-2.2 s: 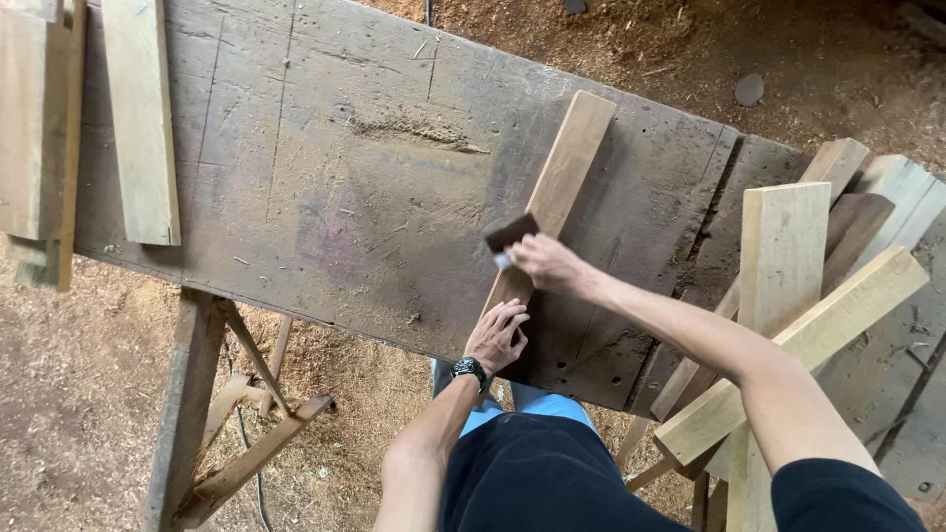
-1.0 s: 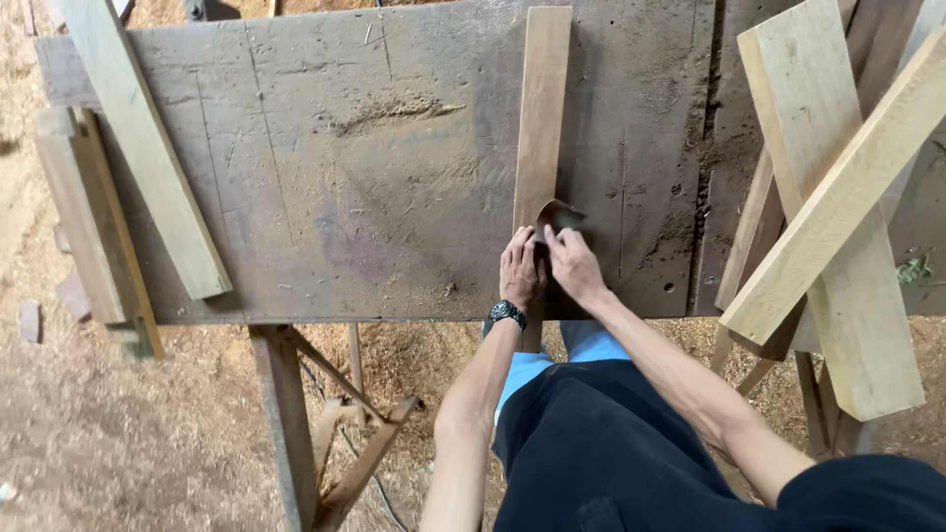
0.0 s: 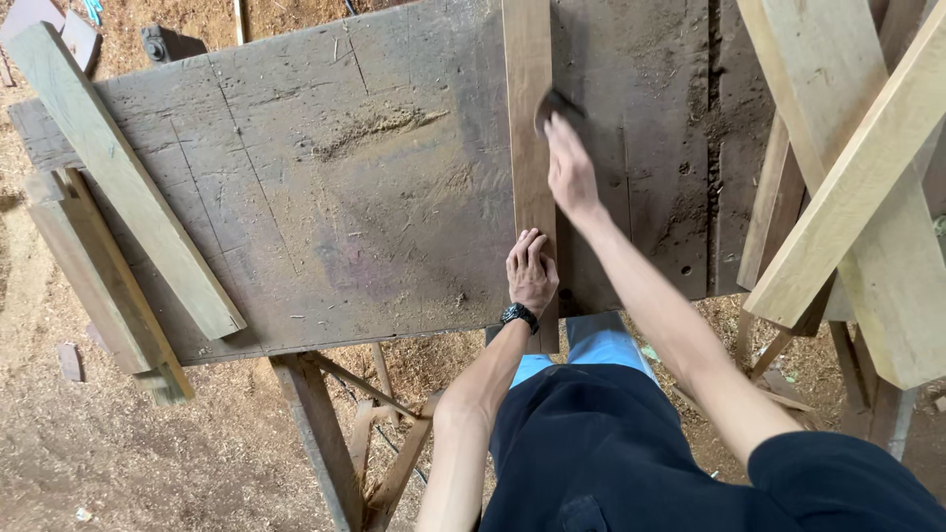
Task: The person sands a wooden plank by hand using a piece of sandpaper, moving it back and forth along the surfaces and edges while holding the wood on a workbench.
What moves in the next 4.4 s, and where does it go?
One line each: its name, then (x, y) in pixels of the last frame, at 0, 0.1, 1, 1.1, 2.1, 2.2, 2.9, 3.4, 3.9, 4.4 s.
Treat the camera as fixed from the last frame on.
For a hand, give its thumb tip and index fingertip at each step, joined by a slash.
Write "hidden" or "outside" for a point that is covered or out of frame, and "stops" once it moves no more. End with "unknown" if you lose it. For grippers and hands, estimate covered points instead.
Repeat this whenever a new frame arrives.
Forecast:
dark folded sandpaper: (556, 111) (559, 161) (550, 94) (550, 26) (543, 66) outside (542, 34) (548, 33) (548, 75) (544, 113)
right hand: (555, 147)/(548, 124) (558, 196)/(549, 174) (549, 127)/(537, 103) (545, 65)/(537, 40) (544, 101)/(530, 82) (542, 24)/(526, 4) (539, 64)/(528, 47) (543, 80)/(529, 58) (547, 111)/(535, 90) (544, 148)/(532, 126)

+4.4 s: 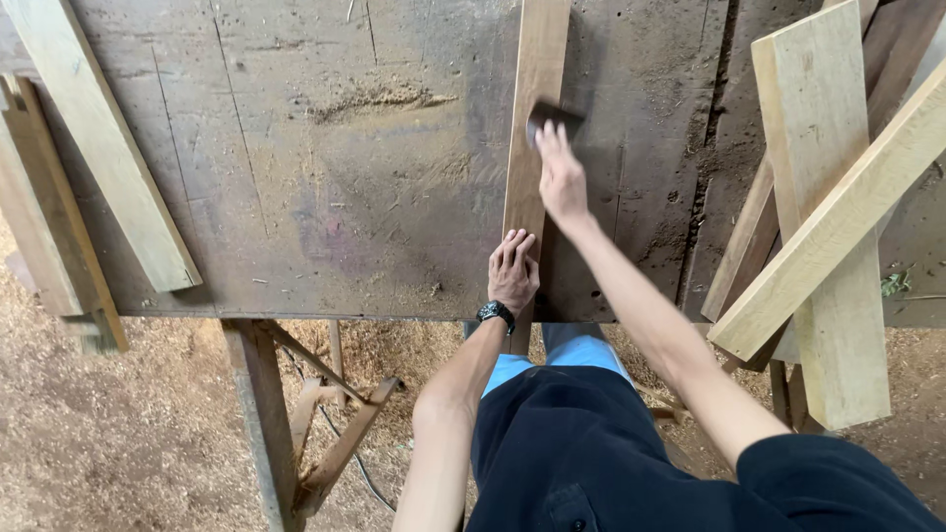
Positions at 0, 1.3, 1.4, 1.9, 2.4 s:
dark folded sandpaper: (554, 120) (550, 71) (547, 88) (546, 89) (545, 157)
right hand: (549, 155)/(541, 131) (539, 112)/(531, 88) (540, 122)/(532, 98) (537, 126)/(529, 104) (540, 184)/(530, 166)

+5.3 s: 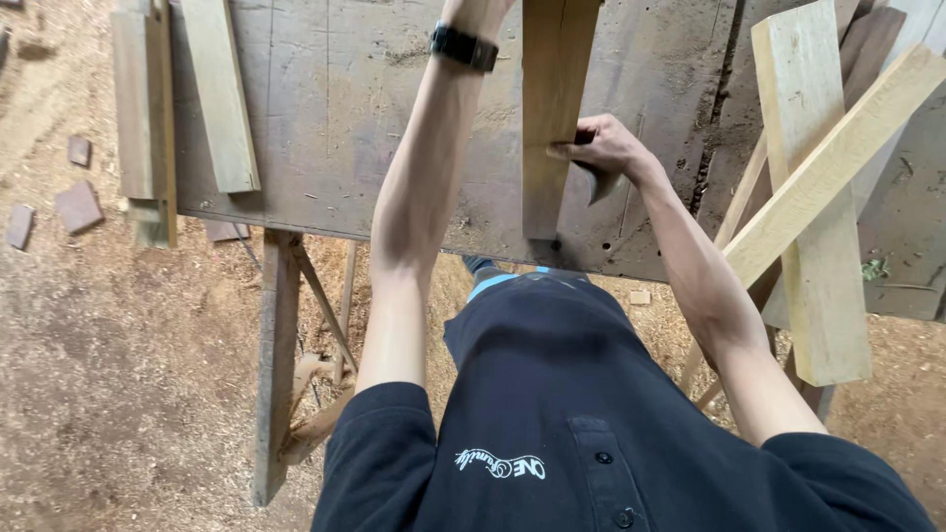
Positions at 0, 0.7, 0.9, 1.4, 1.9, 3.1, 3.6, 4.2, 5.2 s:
brown wooden plank: (554, 81) (524, 93) (524, 115) (523, 145) (515, 150) (512, 159) (514, 155) (511, 157) (512, 166)
dark folded sandpaper: (594, 171) (566, 144) (554, 169) (544, 200) (584, 183) (506, 100) (510, 80) (503, 89) (546, 132)
left hand: (469, 8)/outside (522, 113)/(525, 115) (522, 127)/(520, 142) (526, 162)/(503, 177) (517, 181)/(488, 181) (512, 195)/(510, 174) (511, 193)/(510, 173) (508, 192)/(506, 174) (523, 111)/(523, 109)
right hand: (555, 155)/(554, 141) (535, 105)/(539, 119) (533, 122)/(533, 140) (533, 157)/(532, 178) (605, 152)/(586, 164) (517, 115)/(503, 114) (517, 96)/(514, 99) (508, 112)/(505, 118) (531, 153)/(535, 131)

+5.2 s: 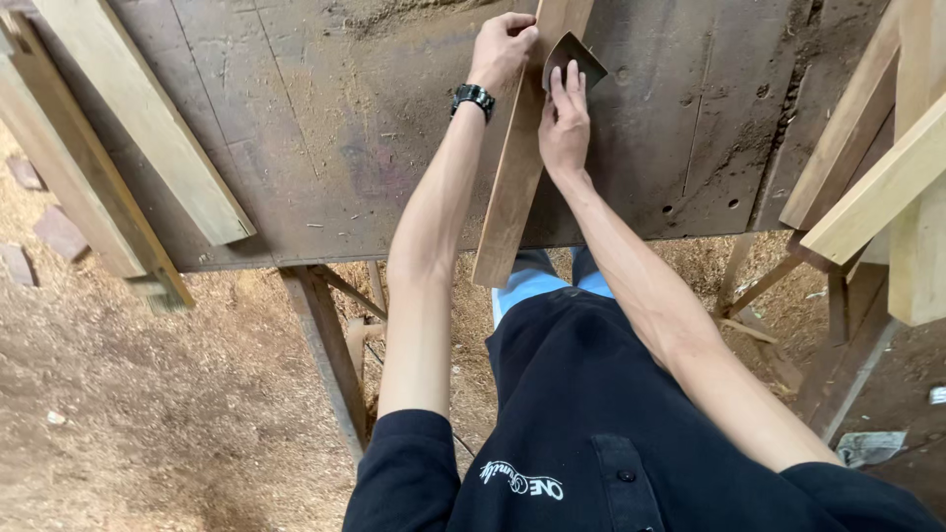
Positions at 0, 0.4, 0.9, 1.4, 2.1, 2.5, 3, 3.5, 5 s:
dark folded sandpaper: (573, 64) (576, 69) (573, 67) (498, 106) (528, 25) (525, 97) (516, 82) (516, 54) outside
right hand: (555, 99)/(557, 66) (553, 104)/(558, 72) (547, 102)/(553, 70) (518, 126)/(495, 124) (556, 52)/(522, 51) (548, 119)/(521, 116) (545, 78)/(515, 87) (540, 61)/(518, 76) outside

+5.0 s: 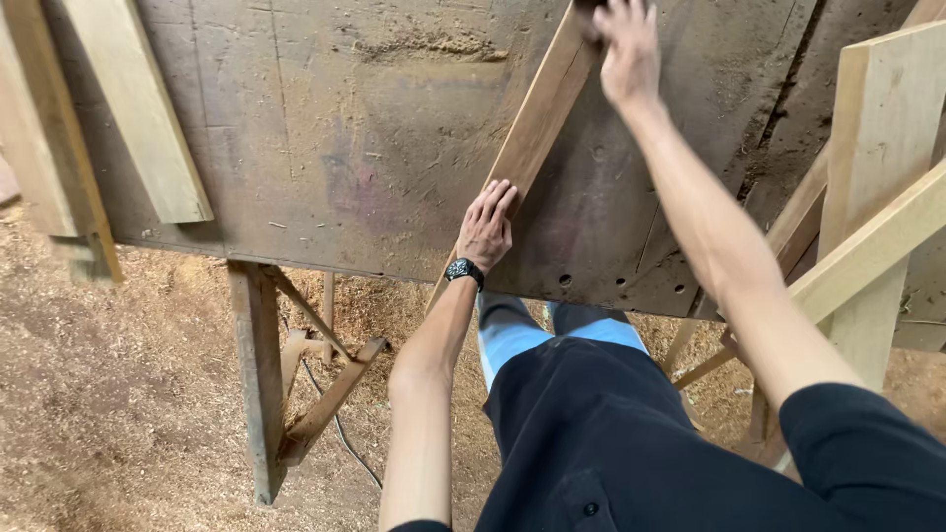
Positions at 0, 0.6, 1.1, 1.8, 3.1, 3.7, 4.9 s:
brown wooden plank: (520, 155) (526, 173) (539, 183) stops
dark folded sandpaper: (591, 18) (553, 114) (548, 169) (559, 156) (528, 223) (593, 11) (580, 75)
left hand: (500, 218)/(512, 186) (504, 219)/(474, 198) (524, 210)/(546, 178) (519, 185)/(547, 165) (492, 249)/(520, 227) (558, 36)/(579, 25) (529, 105)/(565, 87)
right hand: (612, 43)/(595, 25) (557, 153)/(547, 134) (546, 211)/(549, 187) (565, 196)/(560, 170) (530, 257)/(526, 232) (600, 58)/(591, 30) (583, 119)/(575, 92)

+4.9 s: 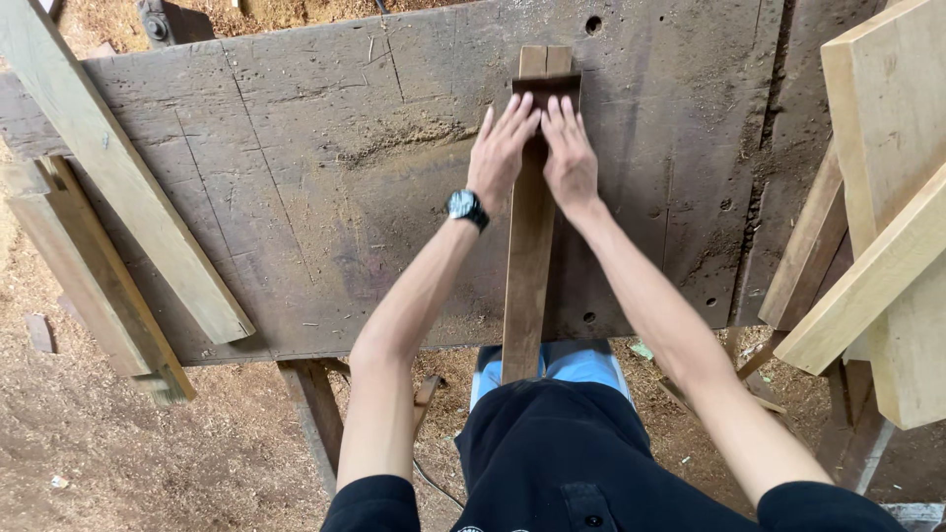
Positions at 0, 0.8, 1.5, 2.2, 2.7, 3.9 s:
dark folded sandpaper: (545, 93) (532, 234) (530, 200) (542, 72) (531, 277) (536, 121)
left hand: (505, 135)/(534, 108) (493, 262)/(519, 243) (490, 221)/(527, 201) (497, 120)/(532, 87) (502, 311)/(524, 285) (499, 165)/(526, 134)
right hand: (561, 135)/(545, 112) (542, 271)/(528, 253) (551, 232)/(536, 207) (563, 117)/(544, 93) (546, 314)/(533, 288) (558, 164)/(543, 139)

